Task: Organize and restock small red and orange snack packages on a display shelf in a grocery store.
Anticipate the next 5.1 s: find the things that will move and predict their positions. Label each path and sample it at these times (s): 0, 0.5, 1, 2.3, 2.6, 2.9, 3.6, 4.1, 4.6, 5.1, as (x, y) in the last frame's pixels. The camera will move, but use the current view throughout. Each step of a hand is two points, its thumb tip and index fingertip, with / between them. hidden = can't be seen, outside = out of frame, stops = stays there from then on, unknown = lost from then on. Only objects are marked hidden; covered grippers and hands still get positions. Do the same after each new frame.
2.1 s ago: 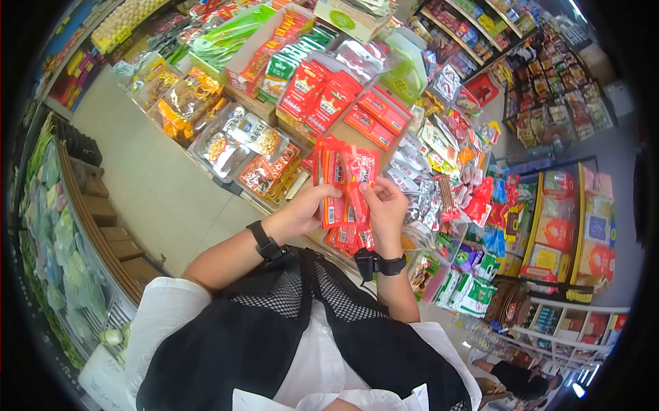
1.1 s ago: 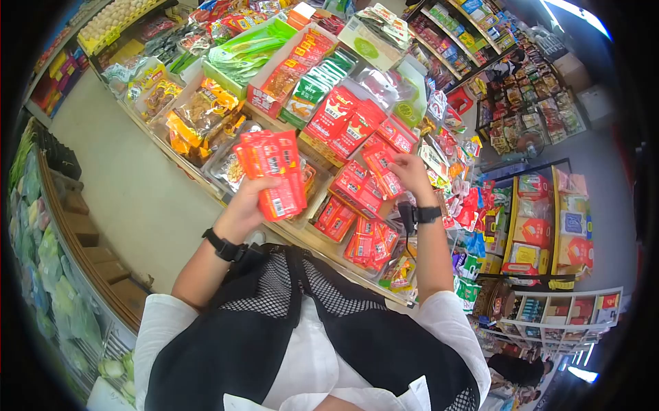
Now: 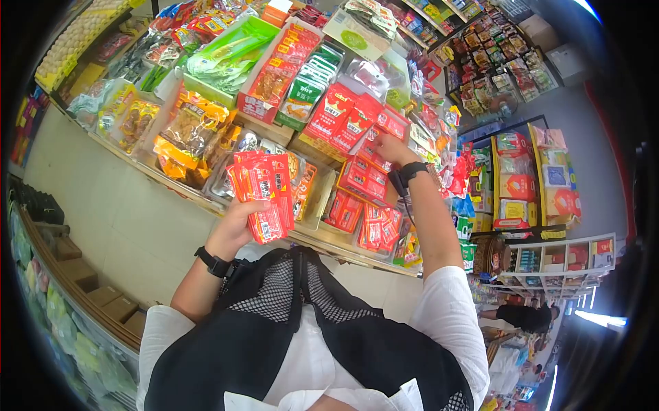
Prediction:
stack of red snack packets: (264, 193) (260, 190) (286, 185) (331, 197) (330, 199) (329, 202) (334, 189) (331, 190) (323, 190) (317, 186)
red snack packet: (374, 147) (369, 161) (367, 170) (376, 170) hidden hidden hidden hidden hidden hidden
red snack packet: hidden hidden hidden (355, 201) (388, 177) (371, 155) (383, 156) hidden hidden hidden
red snack packet: hidden hidden hidden hidden hidden hidden hidden (377, 180) (379, 147) (371, 146)
left hand: (269, 203)/(275, 181) (266, 199)/(273, 177) (288, 189)/(298, 175) (340, 198)/(339, 184) (328, 197)/(337, 192) (334, 204)/(334, 191) (343, 189)/(339, 176) (331, 188)/(340, 186) (327, 191)/(330, 179) (323, 186)/(321, 176)
right hand: (374, 147)/(375, 143) (371, 162)/(372, 160) (368, 174)/(369, 166) (358, 195)/(362, 192) (394, 166)/(394, 164) (372, 160)/(373, 158) (368, 177)/(366, 180) (384, 180)/(389, 173) (383, 146)/(381, 140) (368, 156)/(370, 148)

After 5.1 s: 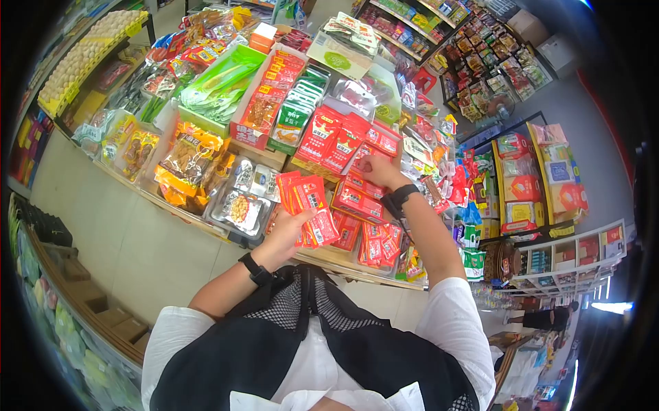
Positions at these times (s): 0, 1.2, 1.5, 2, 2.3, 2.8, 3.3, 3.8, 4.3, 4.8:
stack of red snack packets: (309, 208) (323, 202) (336, 206) (340, 226) (368, 214) (363, 209) (316, 218) (311, 205) (359, 212) (377, 218)
red snack packet: hidden (384, 169) (371, 149) (366, 152) (397, 160) hidden hidden hidden hidden hidden
red snack packet: hidden hidden hidden hidden hidden (399, 205) (384, 199) (359, 200) hidden hidden
left hand: (314, 208)/(313, 198) (325, 202)/(327, 193) (337, 205)/(332, 193) (342, 226)/(334, 212) (372, 214)/(363, 200) (369, 206)/(364, 195) (318, 215)/(323, 205) (309, 200)/(323, 195) (360, 210)/(356, 199) (374, 211)/(365, 199)
right hand: (362, 174)/(363, 166) (389, 162)/(391, 163) (377, 147)/(376, 147) (371, 163)/(369, 161) (390, 171)/(383, 176) (403, 199)/(400, 198) (387, 187)/(388, 187) (368, 196)/(369, 191) (371, 214)/(365, 210) (379, 222)/(373, 215)

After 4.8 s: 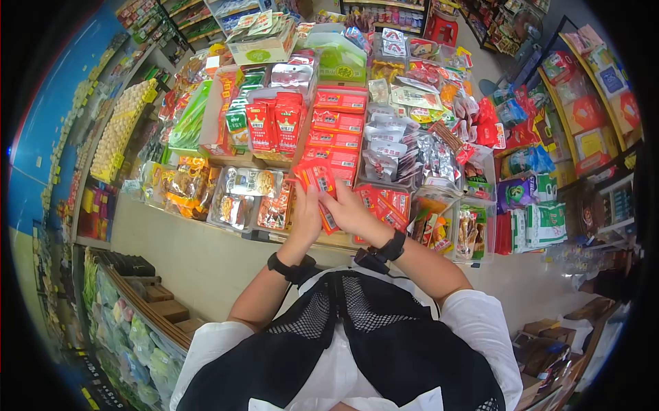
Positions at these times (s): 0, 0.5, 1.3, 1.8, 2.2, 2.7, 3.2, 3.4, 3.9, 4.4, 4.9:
stack of red snack packets: (321, 188) (341, 147) (320, 147) (320, 147) (335, 154) stops
bunch of red snack packets: hidden hidden hidden hidden (379, 203) (403, 204) (413, 203) (418, 199) (421, 194) (406, 193) (400, 195)
left hand: (308, 181)/(311, 171) (303, 211)/(303, 212) (283, 236)/(285, 234) (296, 233)/(298, 232) (337, 227)/(336, 220) (371, 219)/(358, 204) (382, 223)/(370, 196) (387, 220)/(374, 193) (393, 220)/(383, 189) (389, 218)/(376, 200) (393, 211)/(380, 190)
right hand: (319, 191)/(323, 185) (348, 149)/(351, 138) (326, 162)/(329, 150) (329, 170)/(327, 155) (373, 166)/(377, 161) (416, 262)/(420, 259) (423, 270)/(426, 267) (420, 270)/(423, 268) (409, 270)/(411, 268) (405, 269)/(408, 268) (411, 262)/(413, 262)

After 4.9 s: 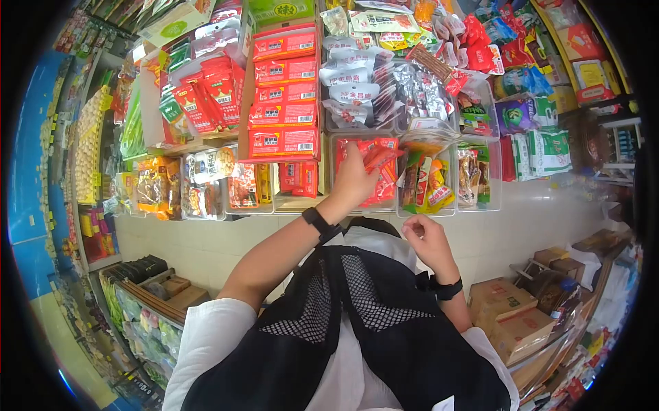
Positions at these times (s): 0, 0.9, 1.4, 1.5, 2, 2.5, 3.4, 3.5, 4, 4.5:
bunch of red snack packets: (376, 160) (180, 192) (139, 186) (136, 184) (131, 198) (124, 212) (140, 213) (139, 214) (124, 217) (123, 219)
small bunch of red snack packets: hidden hidden hidden hidden (184, 168) (165, 150) (181, 187) (182, 188) (177, 172) (188, 194)
left hand: (375, 166)/(356, 143) (229, 154)/(230, 134) (182, 157)/(196, 135) (176, 161)/(191, 137) (158, 181)/(172, 159) (154, 188)/(164, 169) (174, 189)/(175, 172) (177, 190)/(175, 172) (169, 193)/(168, 173) (169, 187)/(165, 170)
right hand: (405, 226)/(408, 225) (263, 136)/(267, 116) (200, 145)/(207, 127) (193, 149)/(199, 127) (182, 168)/(193, 169) (159, 135)/(164, 132) (173, 180)/(178, 161) (173, 183)/(176, 167) (169, 160)/(175, 148) (177, 180)/(184, 170)

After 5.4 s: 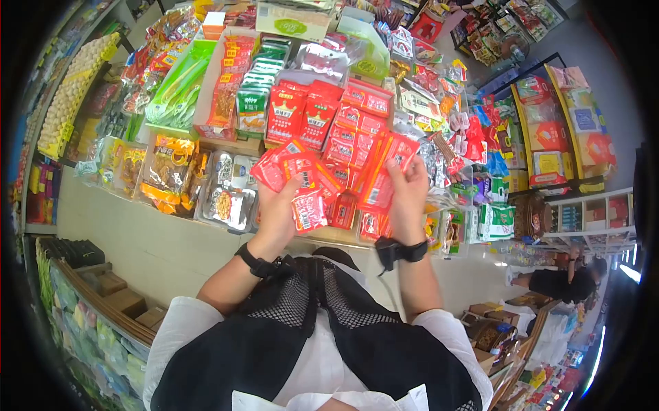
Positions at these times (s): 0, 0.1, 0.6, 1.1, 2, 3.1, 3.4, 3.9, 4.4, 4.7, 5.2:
bunch of red snack packets: (297, 182) (298, 183) (306, 220) (324, 231) (328, 234) (303, 212) (293, 199) (282, 178) (268, 180) (269, 190) (264, 192)
small bunch of red snack packets: (387, 171) (396, 155) (352, 128) (348, 127) (351, 129) (352, 136) stops
small bunch of red snack packets: hidden hidden hidden hidden hidden hidden hidden (316, 183) (313, 185) (317, 182) (290, 204)
left hand: (300, 174)/(287, 156) (299, 174)/(286, 157) (303, 214)/(282, 201) (324, 227)/(300, 215) (332, 230)/(307, 218) (302, 205)/(282, 191) (294, 191)/(280, 175) (287, 175)/(277, 156) (274, 176)/(267, 155) (282, 186)/(274, 160) (277, 193)/(284, 167)
right hand: (389, 158)/(397, 151) (395, 140)/(400, 131) (346, 126)/(348, 111) (348, 144)/(348, 116) (355, 142)/(354, 122) (366, 151)/(366, 136) (358, 151)/(361, 136) (310, 182)/(316, 165) (308, 179)/(308, 171) (317, 171)/(319, 163) (310, 200)/(305, 183)

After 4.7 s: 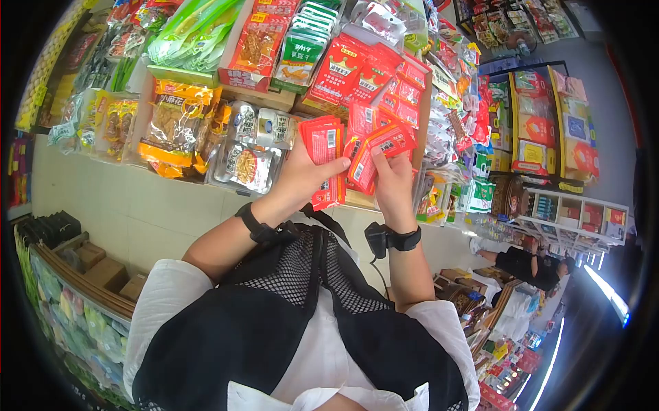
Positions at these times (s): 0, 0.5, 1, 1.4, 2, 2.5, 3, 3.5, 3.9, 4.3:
bunch of red snack packets: (323, 156) (322, 159) (316, 153) (342, 161) (388, 175) (373, 161) (347, 167) (311, 158) (326, 151) (304, 148)
small bunch of red snack packets: (375, 152) (358, 177) (357, 173) (404, 178) (421, 189) (439, 141) (396, 144) (398, 141) (387, 143) (377, 140)
left hand: (343, 153)/(328, 122) (343, 162)/(346, 133) (317, 134)/(332, 121) (357, 150)/(358, 129) (410, 163)/(410, 148) (376, 154)/(377, 132) (351, 165)/(334, 141) (317, 167)/(302, 137) (311, 148)/(317, 131) (289, 131)/(300, 118)
right hand: (379, 142)/(377, 132) (385, 175)/(380, 157) (356, 167)/(353, 149) (409, 179)/(403, 154) (428, 182)/(425, 171) (442, 133)/(440, 122) (399, 134)/(392, 117) (407, 131)/(401, 117) (398, 138)/(394, 119) (389, 141)/(384, 124)

